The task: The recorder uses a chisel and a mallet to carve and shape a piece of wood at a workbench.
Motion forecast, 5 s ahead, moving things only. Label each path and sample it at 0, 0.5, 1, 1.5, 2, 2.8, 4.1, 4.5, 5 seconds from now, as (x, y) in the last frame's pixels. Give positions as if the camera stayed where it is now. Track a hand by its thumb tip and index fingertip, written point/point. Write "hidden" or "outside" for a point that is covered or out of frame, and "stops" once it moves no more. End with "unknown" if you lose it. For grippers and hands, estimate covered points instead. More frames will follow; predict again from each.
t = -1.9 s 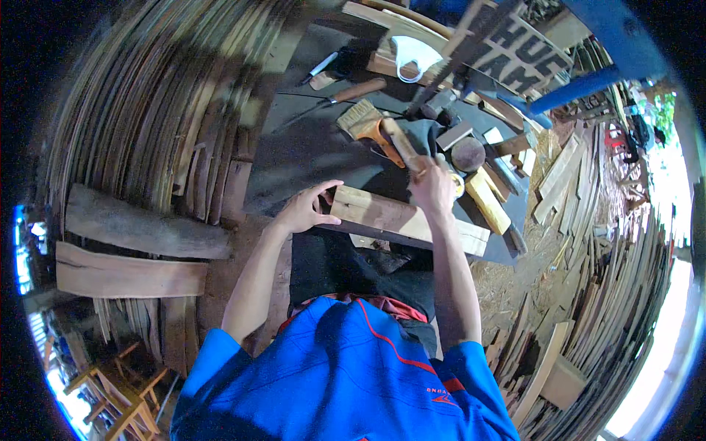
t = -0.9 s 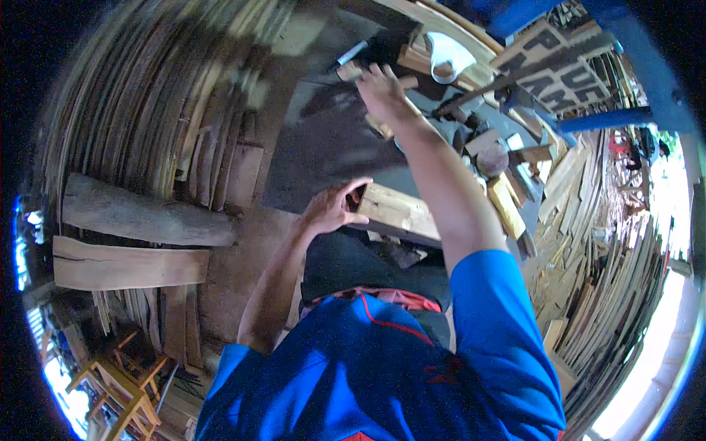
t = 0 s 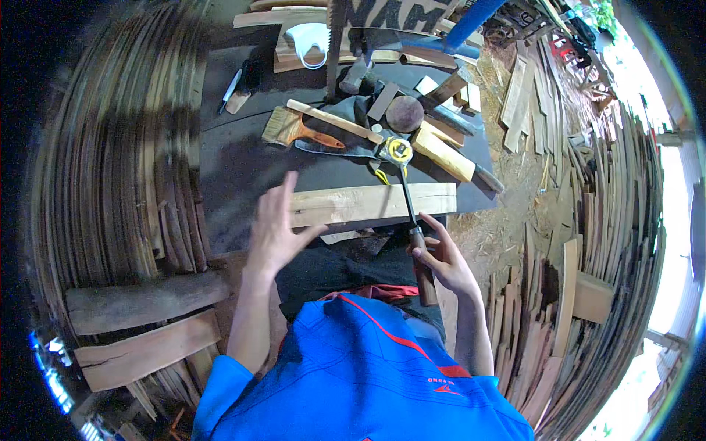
wooden-handled chisel: (417, 237) (406, 232) (404, 221) (402, 217) (418, 215) (412, 221) (216, 232) stops
dark-handled cleaver knife: (480, 173) (480, 173) (475, 178) (488, 179) (523, 270) (523, 287) (481, 158) (470, 159) (481, 165)
left hand: (320, 228)/(292, 174) (419, 248)/(427, 224) (430, 230)/(420, 217) (424, 215)/(409, 208) (447, 222)/(435, 204) (445, 227)/(435, 204) (169, 212)/(189, 235) (164, 217)/(181, 225) (172, 217)/(186, 221)
right hand: (418, 249)/(422, 216) (432, 232)/(417, 211) (484, 191)/(493, 174) (486, 215)/(495, 207) (503, 276)/(508, 267) (504, 281)/(508, 279) (470, 170)/(478, 178) (467, 175)/(477, 178) (409, 136)/(416, 129)

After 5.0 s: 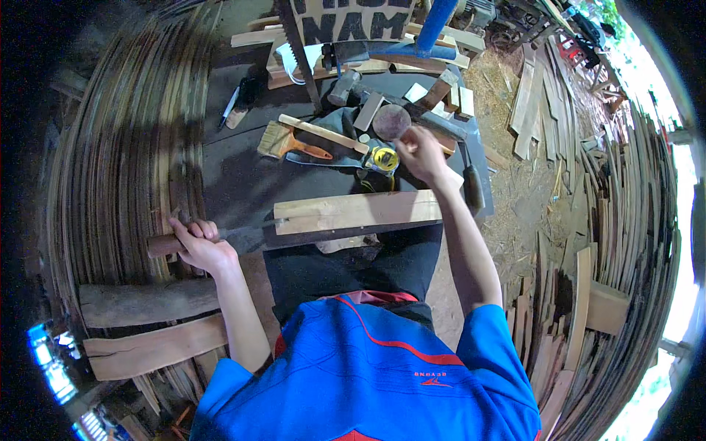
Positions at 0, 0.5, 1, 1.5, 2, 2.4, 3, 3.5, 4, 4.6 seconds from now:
wooden-handled chisel: (204, 236) (191, 240) (247, 216) (273, 222) (261, 219) (257, 197) (301, 177) (309, 184) (304, 191) (323, 191)
yellowish wooden club mallet: (448, 178) (448, 178) (448, 178) (448, 178) (448, 178) (434, 151) (444, 227) (423, 222) stops
left hand: (172, 220)/(184, 225) (152, 230)/(162, 235) (235, 197)/(231, 198) (284, 209)/(268, 209) (263, 202)/(254, 208) (253, 165)/(251, 175) (316, 171)/(304, 180) (324, 162)/(316, 184) (323, 173)/(315, 190) (351, 180)/(338, 191)
right hand: (399, 144)/(406, 137) (482, 174)/(491, 174) (462, 121)/(473, 115) (459, 115)/(472, 108) (430, 165)/(440, 150) (443, 172)/(456, 151) (441, 243)/(452, 234) (413, 239)/(433, 222) stops

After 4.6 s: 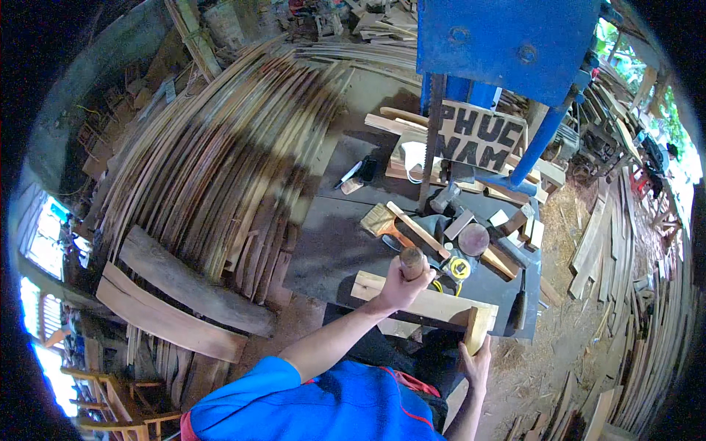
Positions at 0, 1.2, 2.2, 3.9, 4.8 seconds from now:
wooden-handled chisel: (409, 273) (366, 244) (386, 260) (432, 289) (415, 269)
yellowish wooden club mallet: (477, 331) (538, 319) (520, 334) (543, 316) (501, 315)
left hand: (433, 273)/(421, 277) (390, 250)/(379, 237) (410, 260)/(396, 262) (453, 295)/(446, 294) (435, 268)/(424, 274)
right hand: (461, 344)/(480, 330) (523, 330)/(537, 323) (508, 334)/(517, 331) (520, 351)/(544, 316) (486, 343)/(508, 312)

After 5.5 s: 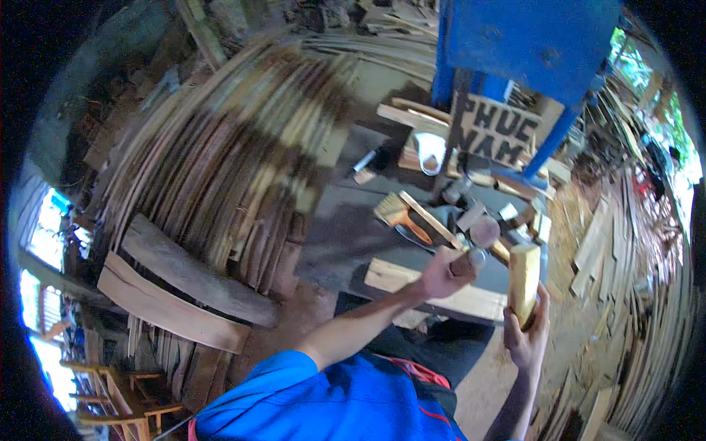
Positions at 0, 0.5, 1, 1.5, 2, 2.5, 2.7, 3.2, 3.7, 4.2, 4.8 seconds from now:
wooden-handled chisel: (452, 270) (449, 262) (449, 256) (445, 253) (430, 248) (431, 247) (432, 256) (410, 253) (408, 256) (413, 237) (406, 227)
yellowish wooden club mallet: (523, 284) (519, 271) (492, 242) (489, 226) (513, 208) (490, 225) (473, 239) (487, 300) (480, 307) stops
left hand: (472, 272)/(465, 270) (469, 261)/(459, 258) (466, 258)/(459, 264) (464, 257)/(463, 254) (446, 256)/(448, 248) (447, 242)/(444, 244) (460, 252)/(463, 238) (430, 255)/(418, 258) (424, 254)/(411, 261) (424, 234)/(412, 242) (417, 218)/(405, 227)
right hand: (510, 312)/(531, 285) (504, 299)/(527, 272) (505, 279)/(520, 233) (497, 278)/(512, 239) (508, 260)/(533, 213) (491, 280)/(512, 246) (475, 288)/(498, 247) (482, 309)/(488, 307) (473, 317)/(482, 317) stops

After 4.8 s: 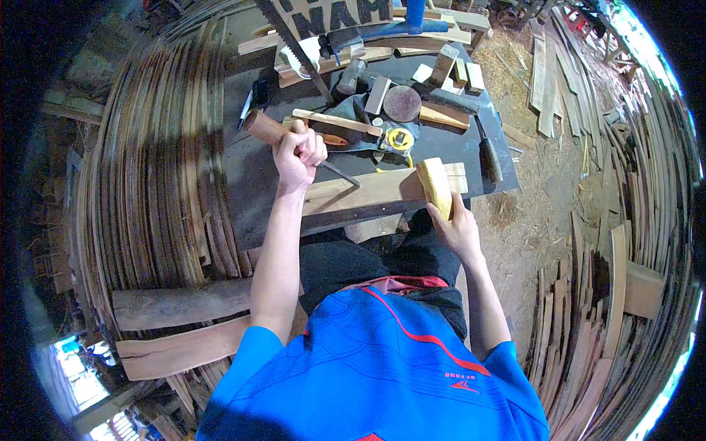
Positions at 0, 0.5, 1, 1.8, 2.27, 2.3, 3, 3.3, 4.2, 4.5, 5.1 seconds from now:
wooden-handled chisel: (298, 148) (324, 130) (325, 152) (307, 182) (311, 174) (311, 175) (330, 175) (340, 173) (347, 169) (343, 159) (349, 173)
yellowish wooden club mallet: (435, 190) (435, 188) (444, 193) (435, 191) (433, 190) (433, 191) (436, 185) (442, 128) (352, 132) (403, 128) (466, 166)
left hand: (303, 131)/(298, 147) (341, 121)/(324, 136) (343, 146)/(338, 145) (315, 170)/(307, 184) (324, 162)/(315, 175) (324, 161)/(315, 175) (354, 166)/(341, 176) (366, 168)/(357, 174) (379, 157)/(371, 133) (371, 155)/(362, 163) (370, 166)/(362, 173)
right hand: (431, 206)/(448, 199) (431, 206)/(449, 196) (436, 212)/(454, 198) (431, 209)/(450, 194) (429, 209)/(448, 193) (429, 209)/(448, 193) (434, 204)/(452, 192) (432, 193)/(447, 138) (403, 200)/(406, 129) (410, 183)/(424, 132) (465, 189)/(481, 169)

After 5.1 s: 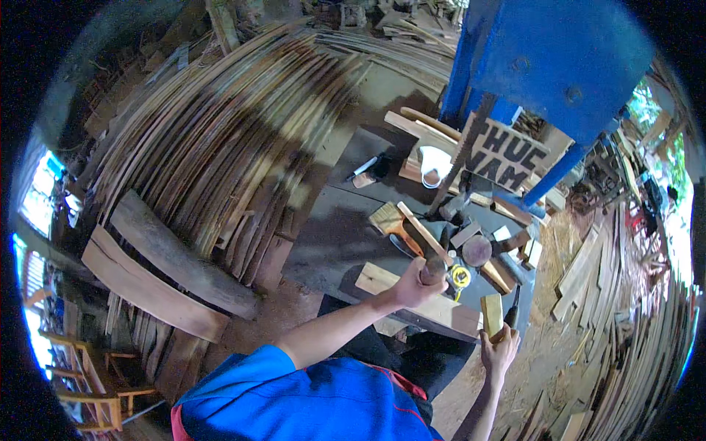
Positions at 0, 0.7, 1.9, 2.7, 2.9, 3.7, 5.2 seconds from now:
pale rectangular wood plank: (419, 305) (419, 305) (400, 242) stops
wooden-handled chisel: (425, 279) (384, 265) (269, 259) (280, 261) (265, 266) (246, 271) (261, 270)
yellowish wooden club mallet: (493, 318) (492, 291) (499, 299) stops
left hand: (442, 283)/(433, 285) (399, 262)/(390, 268) (269, 242)/(268, 257) (292, 244)/(286, 252) (278, 251)/(272, 259) (255, 259)/(249, 258) (272, 258)/(269, 262)
right hand: (484, 334)/(503, 325) (490, 304)/(508, 292) (418, 263)/(429, 237) (462, 314)/(467, 298) (437, 287)/(439, 276) (414, 227)/(417, 220) (492, 335)/(501, 324)

